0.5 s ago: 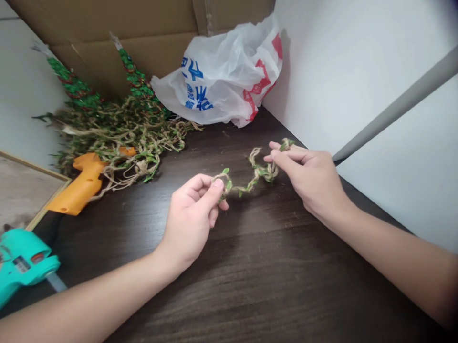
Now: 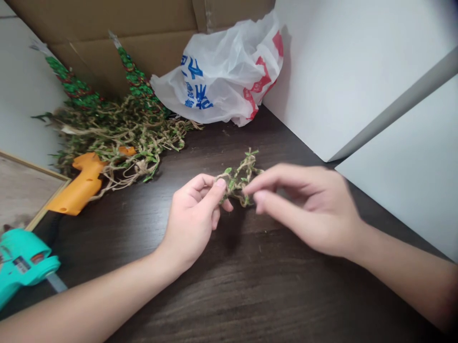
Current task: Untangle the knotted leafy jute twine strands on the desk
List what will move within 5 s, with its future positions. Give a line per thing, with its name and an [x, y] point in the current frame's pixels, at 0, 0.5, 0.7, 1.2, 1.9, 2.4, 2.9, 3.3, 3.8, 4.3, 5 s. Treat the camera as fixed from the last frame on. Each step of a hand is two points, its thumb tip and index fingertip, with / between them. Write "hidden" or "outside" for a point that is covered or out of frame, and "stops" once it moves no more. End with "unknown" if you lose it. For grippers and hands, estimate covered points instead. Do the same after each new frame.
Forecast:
leafy jute twine strand: [240, 179] [241, 181] [248, 186] [247, 177] [253, 176] [257, 174] [260, 172] [261, 171] [261, 172] [255, 172] [247, 187]
left hand: [232, 181]/[225, 193] [235, 184]/[233, 193] [249, 194]/[247, 201] [246, 192]/[236, 189] [244, 193]/[237, 190] [243, 196]/[240, 193] [243, 198]/[240, 195] [246, 199]/[241, 197] [243, 200]/[240, 199] [242, 196]/[233, 186] [245, 201]/[247, 204]
right hand: [255, 193]/[244, 198] [239, 192]/[248, 219] [241, 187]/[238, 218] [245, 182]/[241, 187] [253, 169]/[249, 172] [261, 161]/[257, 166] [265, 158]/[261, 165] [266, 157]/[264, 164] [265, 157]/[263, 163] [257, 163]/[255, 168] [258, 187]/[254, 202]

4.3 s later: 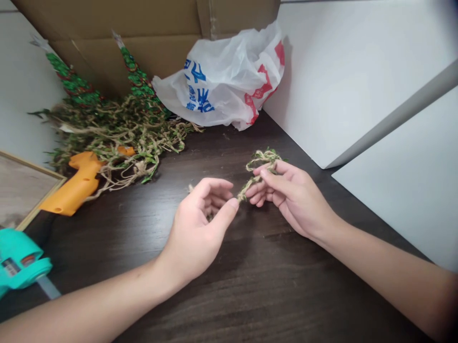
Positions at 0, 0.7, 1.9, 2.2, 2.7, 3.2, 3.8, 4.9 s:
leafy jute twine strand: [255, 177] [247, 192] [226, 199] [220, 206] [235, 192] [245, 207] [250, 220] [248, 204]
left hand: [241, 201]/[233, 190] [244, 206]/[246, 209] [209, 172]/[208, 193] [224, 179]/[229, 181] [246, 197]/[230, 186] [239, 191]/[237, 198] [243, 200]/[244, 215] [246, 213]/[245, 226]
right hand: [257, 168]/[255, 173] [257, 192]/[253, 207] [244, 194]/[244, 198] [243, 197]/[243, 202] [240, 200]/[236, 205] [242, 202]/[234, 187] [238, 210]/[255, 204] [247, 192]/[235, 185]

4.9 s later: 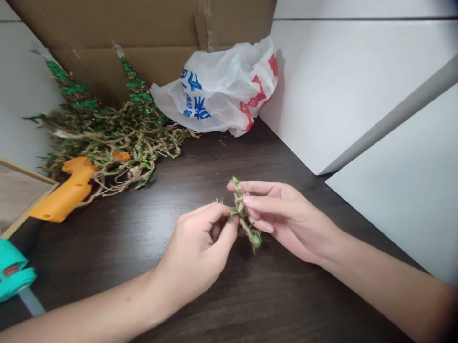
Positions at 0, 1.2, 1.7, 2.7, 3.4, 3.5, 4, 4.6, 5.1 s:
leafy jute twine strand: [241, 212] [253, 225] [244, 218] [254, 216] [256, 218] [257, 223] [255, 215] [252, 230] [238, 217]
left hand: [239, 220]/[239, 234] [239, 233]/[234, 248] [229, 212]/[220, 233] [241, 223]/[233, 246] [243, 226]/[231, 251] [247, 232]/[228, 257] [242, 231]/[221, 256] [240, 229]/[220, 256] [232, 216]/[217, 244]
right hand: [240, 200]/[229, 192] [247, 210]/[252, 212] [249, 220]/[253, 219] [264, 172]/[274, 187] [260, 175]/[271, 191] [259, 179]/[270, 196] [257, 183]/[265, 197] [265, 169]/[277, 194] [264, 180]/[252, 173]

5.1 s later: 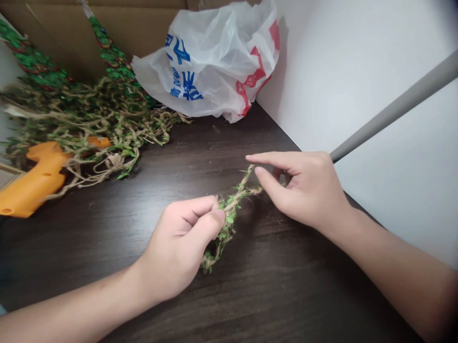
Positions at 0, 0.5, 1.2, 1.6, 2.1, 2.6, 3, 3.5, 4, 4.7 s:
leafy jute twine strand: [230, 210] [251, 221] [236, 206] [239, 210] [245, 209] [242, 205] [237, 207] [234, 205] [233, 202] [235, 199]
left hand: [224, 210]/[206, 241] [227, 232]/[205, 264] [235, 210]/[228, 236] [242, 219]/[238, 229] [239, 217]/[234, 234] [237, 213]/[230, 232] [229, 213]/[225, 234] [225, 213]/[220, 235] [220, 206]/[215, 229] [221, 205]/[214, 230]
right hand: [260, 169]/[247, 161] [267, 148]/[271, 175] [242, 203]/[224, 200] [242, 212]/[253, 216] [252, 204]/[254, 212] [249, 208]/[245, 209] [240, 210]/[238, 206] [235, 211]/[258, 209] [234, 200]/[271, 200] [241, 196]/[277, 196]

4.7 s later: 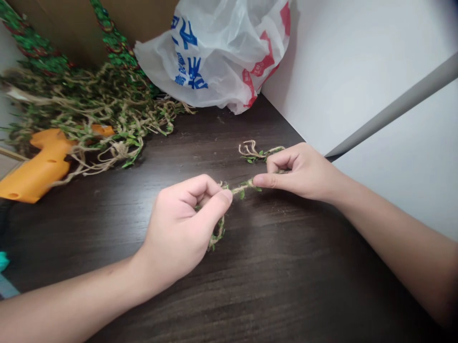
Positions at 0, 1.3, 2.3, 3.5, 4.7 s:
leafy jute twine strand: [241, 188] [223, 166] [236, 184] [241, 198] [232, 181]
left hand: [228, 192]/[221, 217] [197, 155]/[202, 182] [237, 187]/[237, 187] [242, 204]/[230, 199] [232, 184]/[224, 186]
right hand: [247, 185]/[283, 186] [245, 176]/[240, 178] [238, 184]/[232, 192] [237, 211]/[248, 198] [244, 191]/[225, 174]

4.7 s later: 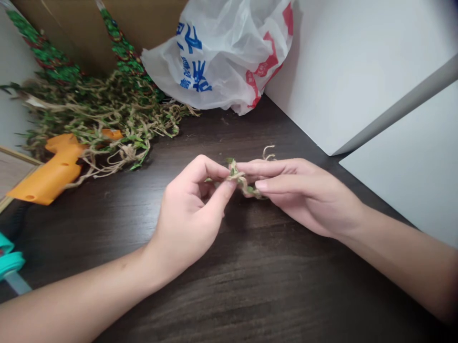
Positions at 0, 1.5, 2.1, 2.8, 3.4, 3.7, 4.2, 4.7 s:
leafy jute twine strand: [240, 180] [248, 180] [251, 173] [257, 172] [258, 169] [260, 168] [260, 167] [230, 169]
left hand: [240, 183]/[232, 185] [238, 196]/[239, 198] [243, 189]/[235, 187] [242, 185]/[240, 177] [240, 189]/[236, 191] [241, 191]/[238, 191] [238, 194]/[234, 201] [226, 194]/[223, 148]
right hand: [252, 189]/[233, 172] [271, 162]/[264, 155] [268, 156]/[266, 168] [276, 139]/[284, 154] [280, 132]/[284, 145] [284, 133]/[288, 143] [287, 137]/[292, 141] [265, 157]/[265, 174]

